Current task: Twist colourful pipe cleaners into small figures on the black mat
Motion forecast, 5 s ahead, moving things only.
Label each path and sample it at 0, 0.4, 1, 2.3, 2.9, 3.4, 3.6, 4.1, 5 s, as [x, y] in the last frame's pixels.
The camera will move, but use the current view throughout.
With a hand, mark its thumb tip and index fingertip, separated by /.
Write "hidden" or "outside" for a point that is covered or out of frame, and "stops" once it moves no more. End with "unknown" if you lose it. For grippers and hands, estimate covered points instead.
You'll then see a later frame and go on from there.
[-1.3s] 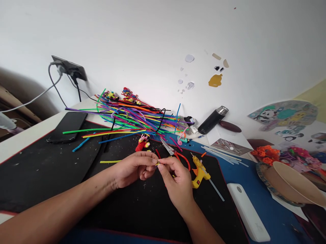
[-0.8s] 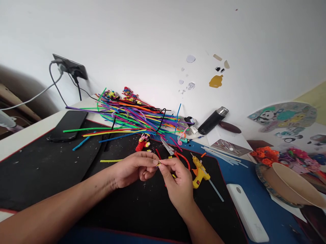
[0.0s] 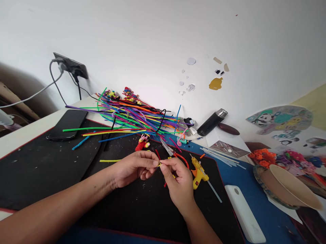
left hand: [160, 164]/[156, 165] [161, 161]/[156, 164] [162, 161]/[156, 163] [159, 165]/[162, 161] [164, 162]/[158, 165] stops

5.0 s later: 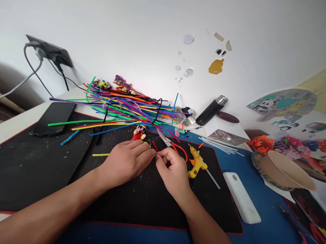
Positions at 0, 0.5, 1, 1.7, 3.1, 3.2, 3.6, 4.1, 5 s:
left hand: [153, 156]/[154, 156] [153, 156]/[151, 158] [151, 155]/[152, 157] [153, 154]/[152, 157] [156, 154]/[154, 158] [157, 154]/[154, 158] [158, 153]/[155, 156] [158, 147]/[152, 155] [160, 158]/[153, 159]

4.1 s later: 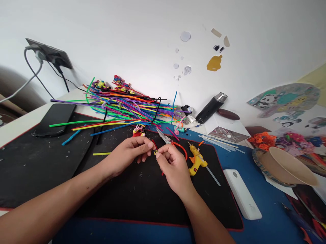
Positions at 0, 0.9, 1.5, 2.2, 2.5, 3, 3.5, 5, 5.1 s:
left hand: [156, 145]/[151, 153] [158, 156]/[152, 157] [156, 154]/[150, 158] [155, 154]/[150, 156] [154, 148]/[149, 151] [154, 148]/[149, 151] [156, 149]/[150, 152] [158, 152]/[156, 150] [158, 153]/[155, 151]

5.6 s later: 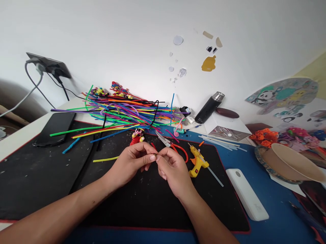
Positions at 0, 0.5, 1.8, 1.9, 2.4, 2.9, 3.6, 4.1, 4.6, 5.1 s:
left hand: [158, 156]/[155, 155] [158, 154]/[152, 156] [157, 153]/[151, 157] [157, 153]/[151, 158] [156, 152]/[149, 157] [156, 155]/[153, 155] [156, 155]/[152, 157] [156, 154]/[152, 156] [155, 155]/[152, 157] [154, 150]/[151, 154]

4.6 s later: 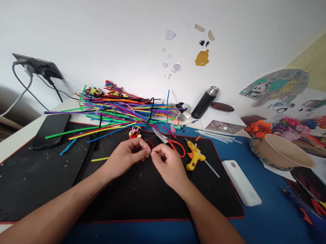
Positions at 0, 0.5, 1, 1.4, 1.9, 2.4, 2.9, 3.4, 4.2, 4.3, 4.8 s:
scissors with red and yellow handles: [168, 141] [168, 141] [168, 141] [168, 141] [168, 141] [168, 141] [164, 145] [163, 142] [150, 162] [142, 165] [130, 164]
left hand: [152, 151]/[149, 153] [151, 147]/[148, 150] [149, 151]/[151, 151] [148, 153]/[151, 154] [147, 153]/[149, 155] [146, 149]/[146, 151] [144, 145]/[144, 147] [142, 142]/[141, 144] [138, 135]/[136, 139] stops
right hand: [153, 154]/[152, 157] [154, 153]/[153, 156] [154, 154]/[152, 157] [154, 154]/[152, 158] [153, 155]/[151, 157] [160, 143]/[159, 144] [170, 152]/[169, 143] [167, 150]/[167, 144] [167, 169]/[162, 155] [165, 167]/[157, 156] [153, 163]/[149, 158]

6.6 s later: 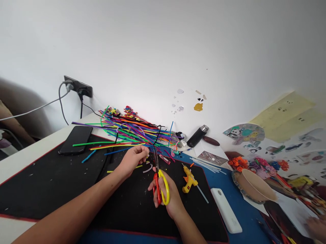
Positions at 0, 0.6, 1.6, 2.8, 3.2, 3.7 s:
scissors with red and yellow handles: [158, 174] [154, 175] [154, 175] [160, 172] [168, 165] [164, 164]
left hand: [151, 151]/[147, 155] [149, 159]/[149, 160] [148, 159]/[149, 160] [148, 160]/[149, 161] [149, 159]/[149, 161] [153, 156]/[149, 158]
right hand: [160, 176]/[152, 170] [147, 180]/[147, 174] [148, 176]/[145, 175] [152, 173]/[151, 169] [165, 167]/[166, 160] [166, 169]/[165, 159]

